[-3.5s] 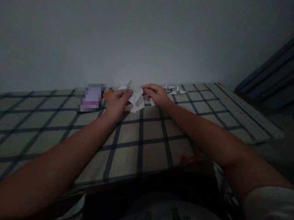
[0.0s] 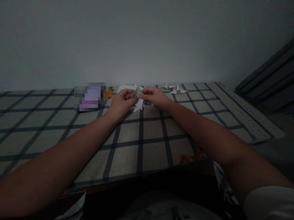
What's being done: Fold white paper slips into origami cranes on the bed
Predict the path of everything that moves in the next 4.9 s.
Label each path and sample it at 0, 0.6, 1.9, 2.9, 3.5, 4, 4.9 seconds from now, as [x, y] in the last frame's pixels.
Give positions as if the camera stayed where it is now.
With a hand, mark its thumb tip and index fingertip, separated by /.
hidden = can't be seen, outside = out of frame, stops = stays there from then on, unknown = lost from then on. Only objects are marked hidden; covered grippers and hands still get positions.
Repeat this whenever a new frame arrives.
left hand: [141, 99]/[137, 94] [139, 99]/[134, 90] [141, 100]/[135, 88] [138, 95]/[128, 84] [137, 95]/[127, 83] [136, 93]/[126, 83] [140, 102]/[137, 93]
right hand: [138, 98]/[139, 95] [138, 97]/[139, 93] [139, 94]/[140, 90] [137, 96]/[141, 100] [136, 98]/[140, 101] [136, 98]/[140, 103] [138, 95]/[138, 95]

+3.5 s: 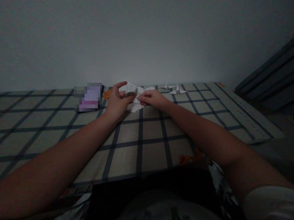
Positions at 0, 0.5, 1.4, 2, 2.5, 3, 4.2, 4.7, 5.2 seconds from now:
partly folded white origami paper: [135, 95] [134, 94] [137, 98] [137, 99] [137, 100] stops
left hand: [137, 96]/[127, 84] [136, 94]/[125, 83] [139, 102]/[136, 93] [138, 96]/[136, 96] [138, 95]/[136, 99] [138, 94]/[137, 97] [136, 92]/[136, 94] stops
right hand: [136, 98]/[140, 102] [136, 99]/[140, 103] [138, 95]/[138, 96] [139, 95]/[139, 97] [139, 96]/[139, 98] [138, 98]/[141, 100] stops

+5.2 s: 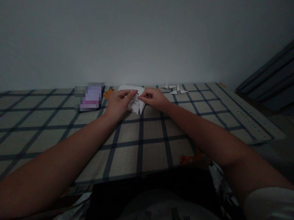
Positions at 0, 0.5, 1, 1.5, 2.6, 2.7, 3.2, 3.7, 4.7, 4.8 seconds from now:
right hand: [138, 98]/[142, 100] [138, 98]/[143, 99] [138, 98]/[144, 99] [138, 98]/[144, 98] [138, 99]/[142, 98] [138, 99]/[142, 99] [138, 99]/[142, 99] [137, 99]/[142, 99] [137, 94]/[140, 94] [137, 93]/[140, 95]

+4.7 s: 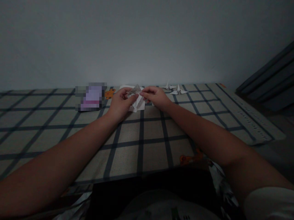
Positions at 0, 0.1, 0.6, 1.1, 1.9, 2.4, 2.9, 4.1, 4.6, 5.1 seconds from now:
left hand: [139, 96]/[136, 92] [139, 96]/[136, 94] [137, 91]/[140, 92] [140, 92]/[141, 93] [140, 93]/[138, 95] [143, 98]/[140, 102] [142, 96]/[141, 99] [141, 99]/[140, 101] [140, 98]/[139, 101] [139, 96]/[139, 99]
right hand: [138, 94]/[141, 94] [138, 94]/[141, 95] [141, 90]/[143, 92] [140, 92]/[144, 94] [139, 94]/[143, 94] [139, 96]/[145, 98] [140, 94]/[144, 98] [141, 88]/[140, 93] [141, 89]/[141, 91] [141, 90]/[142, 93]

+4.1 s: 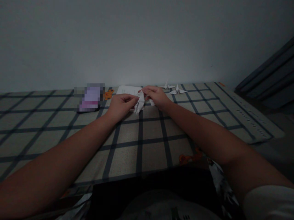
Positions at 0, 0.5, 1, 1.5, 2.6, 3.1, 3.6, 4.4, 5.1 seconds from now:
partly folded white origami paper: [140, 101] [139, 100] [139, 100] [139, 104] [139, 105] [139, 105] [138, 105] [138, 105] [140, 107]
right hand: [139, 88]/[138, 93] [139, 89]/[140, 91] [140, 90]/[141, 93] [138, 94]/[138, 96] [138, 94]/[138, 96] [137, 95]/[136, 96] [137, 95]/[136, 96] [137, 96]/[137, 96] [138, 93]/[143, 97]

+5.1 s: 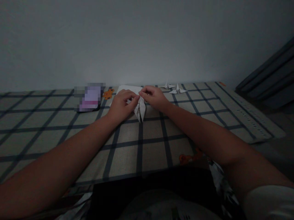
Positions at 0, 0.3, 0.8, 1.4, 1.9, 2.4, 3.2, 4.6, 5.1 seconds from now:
partly folded white origami paper: [140, 107] [140, 104] [139, 101] [140, 96] [139, 95] [138, 95] [138, 95] [144, 92] [140, 97]
left hand: [139, 98]/[137, 103] [138, 96]/[136, 101] [136, 94]/[134, 99] [136, 94]/[137, 91] [138, 95]/[136, 87] [137, 94]/[133, 85] [139, 95]/[132, 83] [143, 102]/[137, 85] [138, 93]/[136, 96]
right hand: [139, 93]/[143, 97] [138, 90]/[142, 95] [137, 92]/[141, 95] [140, 88]/[142, 90] [140, 87]/[141, 89] [137, 89]/[140, 96] [138, 90]/[144, 96] [140, 84]/[147, 91] [136, 94]/[142, 97]

